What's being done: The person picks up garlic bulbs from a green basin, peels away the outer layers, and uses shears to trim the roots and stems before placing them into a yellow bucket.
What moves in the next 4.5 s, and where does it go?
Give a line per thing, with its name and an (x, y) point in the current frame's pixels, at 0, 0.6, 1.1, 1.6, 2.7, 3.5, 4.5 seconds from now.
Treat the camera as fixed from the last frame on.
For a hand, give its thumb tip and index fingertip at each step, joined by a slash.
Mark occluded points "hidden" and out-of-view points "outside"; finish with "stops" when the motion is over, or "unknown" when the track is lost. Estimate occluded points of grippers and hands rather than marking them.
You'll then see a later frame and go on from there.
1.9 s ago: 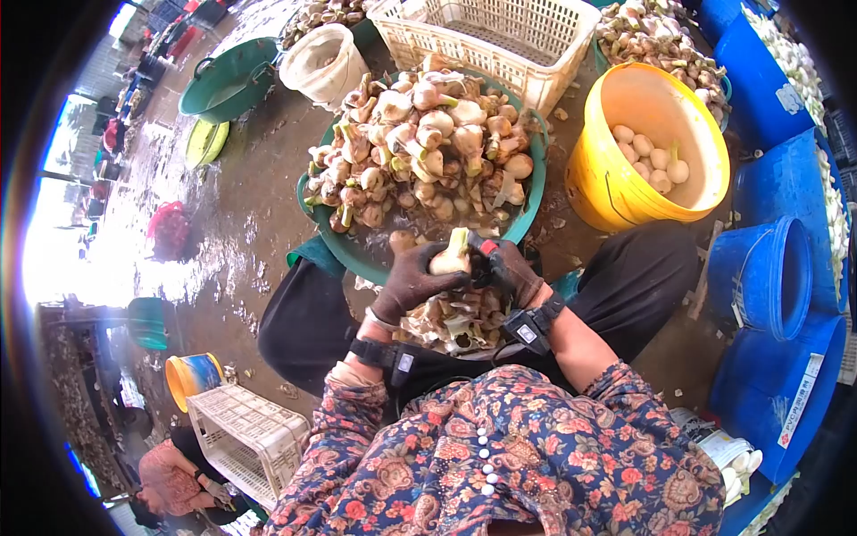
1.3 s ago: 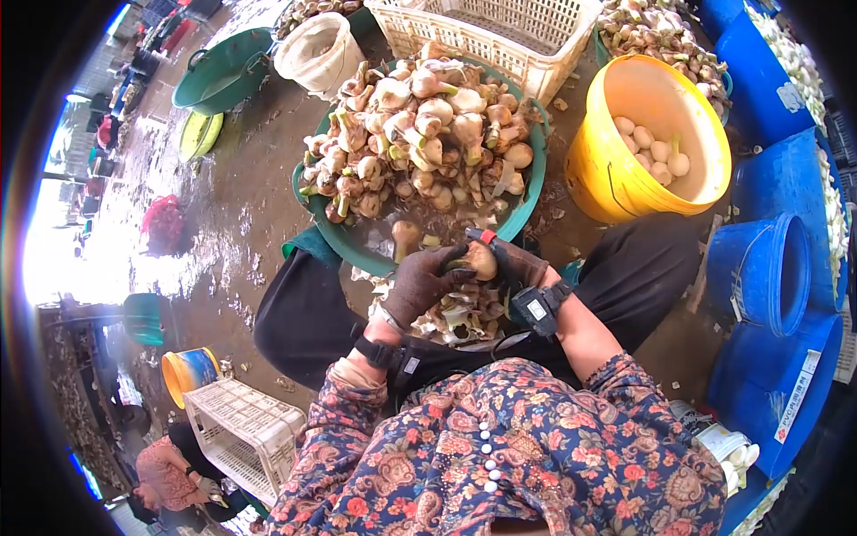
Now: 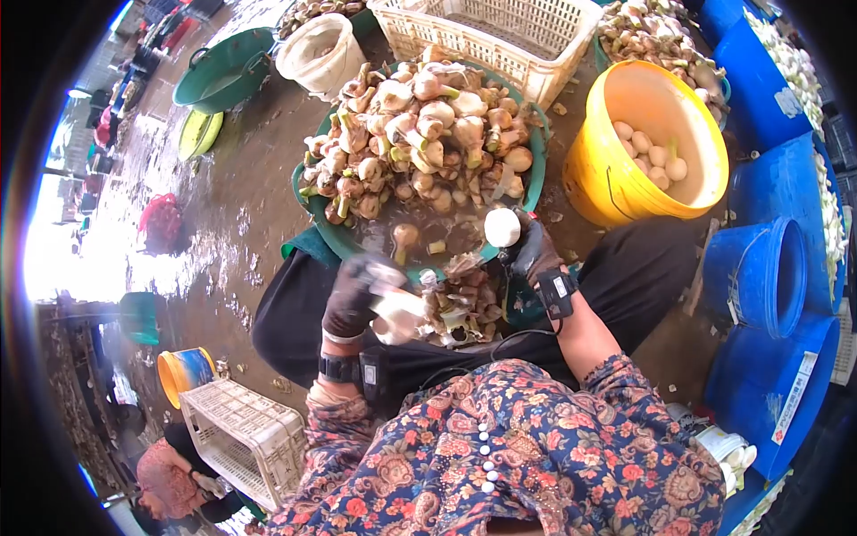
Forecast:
small cutter with red band: (528, 217) (479, 244) (480, 241) (502, 234) (529, 217) (554, 202) (490, 232)
garlic bulb: (404, 237) (434, 235) (454, 246) (469, 243) (499, 228) hidden hidden
left hand: (373, 274)/(396, 273) (438, 242)/(429, 222) (469, 266)/(451, 231) (473, 259)/(469, 240) (411, 290)/(411, 286) (472, 234)/(475, 217) (456, 220)/(457, 223)
right hand: (517, 207)/(501, 210) (463, 234)/(466, 221) (470, 232)/(477, 236) (486, 221)/(461, 242) (516, 205)/(497, 211) (548, 190)/(528, 202) (479, 218)/(481, 242)

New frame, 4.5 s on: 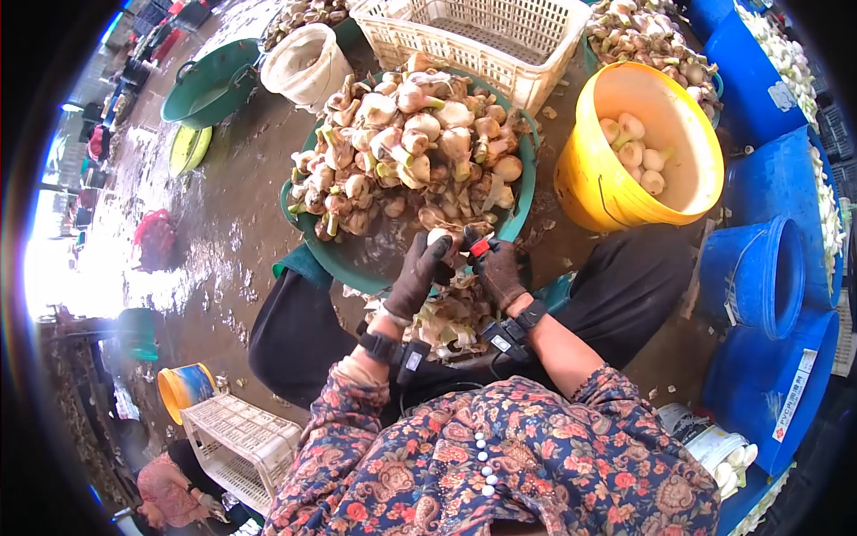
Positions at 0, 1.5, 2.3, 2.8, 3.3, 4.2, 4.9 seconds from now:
small cutter with red band: (479, 248) (480, 286) (497, 245) (494, 203) (463, 254) (478, 255) (486, 251)
garlic bulb: (441, 241) (451, 260) (472, 263) hidden hidden hidden hidden
garlic bulb: (414, 170) (414, 170) (414, 170) (408, 163) (436, 262) (462, 272) (456, 267)
left hand: (444, 239)/(446, 240) (439, 274)/(440, 257) (423, 256)/(398, 237) (409, 177)/(404, 132) (453, 281)/(444, 251) (454, 281)/(449, 270) (421, 301)/(428, 293)
right hand: (468, 235)/(471, 258) (464, 281)/(453, 248) (497, 229)/(483, 238) (482, 183)/(473, 197) (451, 246)/(464, 252) (463, 256)/(458, 261) (474, 241)/(462, 236)

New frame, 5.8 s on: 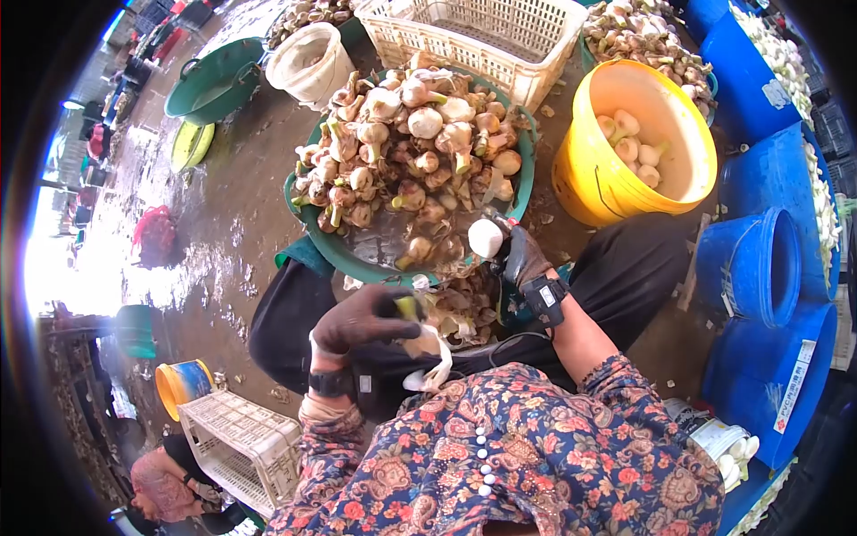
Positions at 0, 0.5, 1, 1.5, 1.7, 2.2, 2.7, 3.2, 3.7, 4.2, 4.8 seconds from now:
small cutter with red band: (509, 224) (516, 211) (469, 244) (486, 242) (483, 241) (472, 264) (455, 284) (501, 224) (523, 209) (474, 246) (471, 239)
garlic bulb: (485, 237) (683, 111) hidden hidden hidden hidden hidden hidden hidden hidden hidden
garlic bulb: (410, 196) (411, 193) (441, 242) (445, 247) (458, 253) (453, 258) (436, 259) (469, 239) (633, 117) hidden hidden
garlic bulb: hidden hidden hidden hidden hidden hidden hidden (420, 248) (420, 248) (443, 241) (446, 281)
left hand: (416, 323)/(411, 311) (411, 196)/(406, 192) (459, 262)/(444, 230) (457, 266)/(446, 240) (457, 267)/(440, 232) (433, 259)/(438, 257) (423, 265)/(423, 249) (435, 336)/(427, 327) (424, 257)/(410, 249) (447, 249)/(437, 221) (462, 270)/(466, 257)
right hand: (500, 219)/(484, 217) (516, 187)/(484, 213) (455, 235)/(466, 241) (468, 227)/(453, 254) (462, 235)/(446, 250) (452, 265)/(451, 258) (448, 273)/(439, 251) (484, 234)/(481, 215) (513, 189)/(484, 208) (463, 233)/(458, 253) (462, 253)/(468, 222)

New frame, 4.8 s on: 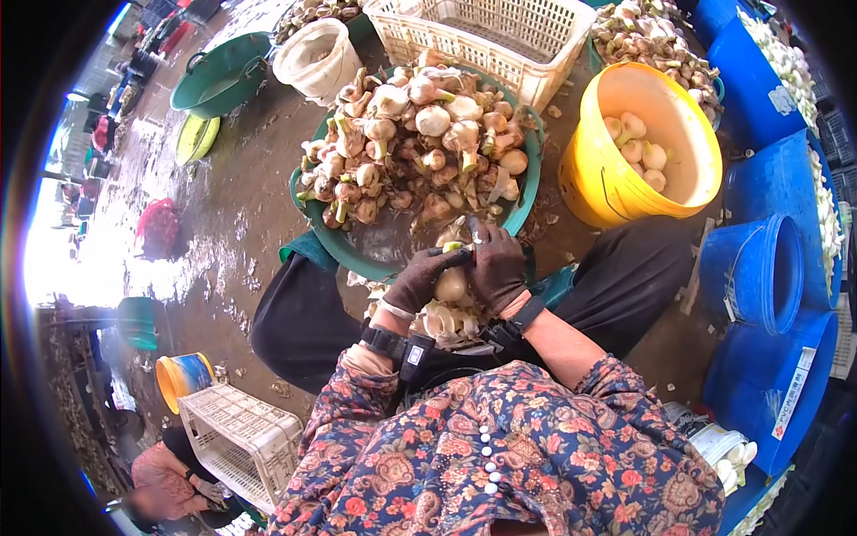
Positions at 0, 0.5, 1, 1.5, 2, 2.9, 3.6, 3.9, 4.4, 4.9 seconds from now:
small cutter with red band: (477, 237) (486, 251) (477, 261) (486, 249) (491, 256) (544, 208) (479, 230) (477, 240) (479, 246) (478, 247)
garlic bulb: (451, 279) (457, 260) (447, 264) (466, 264) (452, 259) (504, 198) hidden hidden hidden hidden
garlic bulb: hidden hidden hidden hidden hidden (445, 237) (451, 224) (444, 240) (445, 257) (457, 255)
left hand: (467, 268)/(471, 256) (462, 268)/(462, 241) (460, 289)/(448, 242) (463, 270)/(455, 242) (428, 243)/(439, 242) (368, 285)/(370, 284) (443, 230)/(430, 217) (459, 256)/(442, 223) (455, 274)/(449, 251) (455, 258)/(438, 222)
right hand: (468, 252)/(474, 221) (474, 243)/(467, 250) (463, 253)/(463, 257) (463, 256)/(448, 250) (469, 253)/(452, 242) (545, 189)/(523, 192) (473, 217)/(464, 230) (460, 231)/(446, 242) (463, 239)/(457, 241) (461, 235)/(453, 247)

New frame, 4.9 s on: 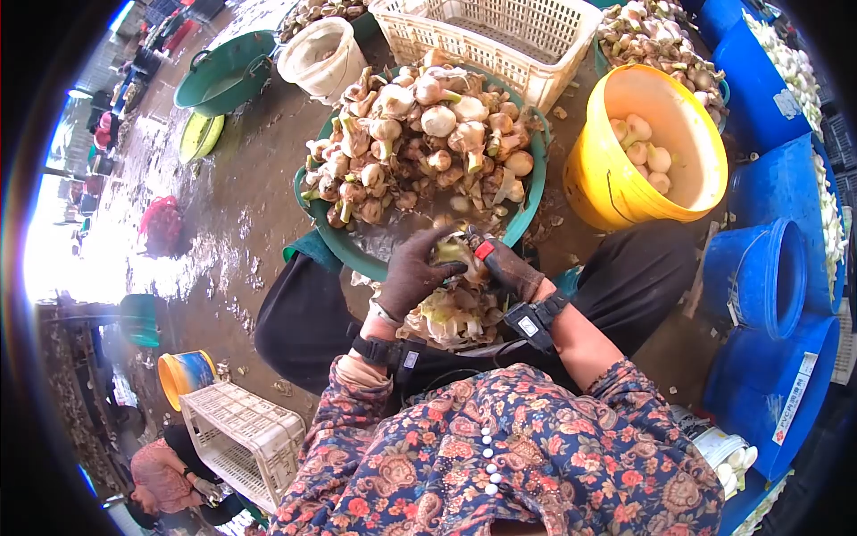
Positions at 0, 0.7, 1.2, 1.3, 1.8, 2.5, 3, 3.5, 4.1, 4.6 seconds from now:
small cutter with red band: (483, 249) (470, 278) (510, 230) (536, 222) (621, 193) (510, 229) (488, 237) (493, 238) (487, 250) (493, 260)
garlic bulb: (462, 257) (448, 255) (475, 243) (503, 218) (703, 154) hidden hidden hidden hidden hidden
garlic bulb: hidden hidden hidden hidden hidden hidden (459, 236) (463, 242) (467, 263) (454, 257)
left hand: (460, 260)/(443, 224) (433, 245)/(445, 244) (415, 267)/(420, 258) (392, 266)/(395, 258) (445, 237)/(434, 222) (461, 238)/(453, 218) (472, 254)/(460, 223) (472, 258)/(459, 221) (462, 266)/(454, 248) (440, 259)/(434, 236)
right hand: (467, 237)/(458, 248) (464, 271)/(453, 247) (502, 219)/(486, 217) (525, 210)/(512, 209) (610, 170)/(560, 153) (503, 217)/(486, 227) (475, 224)/(475, 232) (488, 221)/(458, 241) (474, 242)/(464, 266) (467, 257)/(457, 229)

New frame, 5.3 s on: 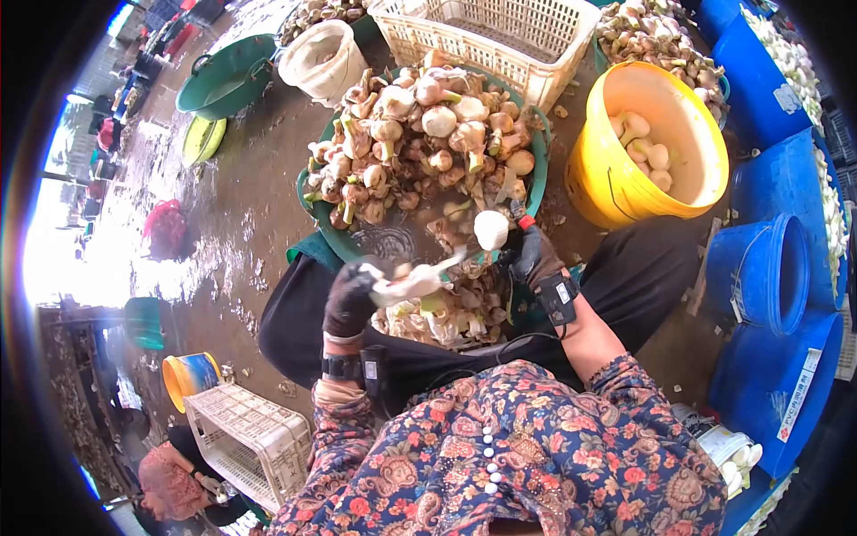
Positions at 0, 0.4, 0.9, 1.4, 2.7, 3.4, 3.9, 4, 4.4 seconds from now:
small cutter with red band: (525, 221) (610, 179) (484, 240) (483, 245) (499, 231) (496, 243) (485, 264) (486, 270) (508, 231)
garlic bulb: (491, 229) (668, 91) hidden hidden hidden hidden hidden hidden hidden
garlic bulb: hidden hidden hidden hidden (455, 224) (464, 239) (466, 253) (460, 253) (481, 232)
left hand: (363, 277)/(376, 272) (443, 248)/(439, 222) (472, 251)/(466, 239) (479, 268)/(464, 243) (460, 234)/(454, 214) (471, 256)/(453, 232) (456, 260)/(455, 251) (445, 253)/(450, 248) (449, 277)/(456, 269)
right hand: (515, 210)/(500, 223) (606, 154)/(554, 147) (474, 231)/(474, 239) (469, 237)/(466, 241) (493, 218)/(484, 236) (486, 225)/(465, 238) (466, 258)/(463, 250) (464, 270)/(458, 246) (489, 228)/(480, 221)

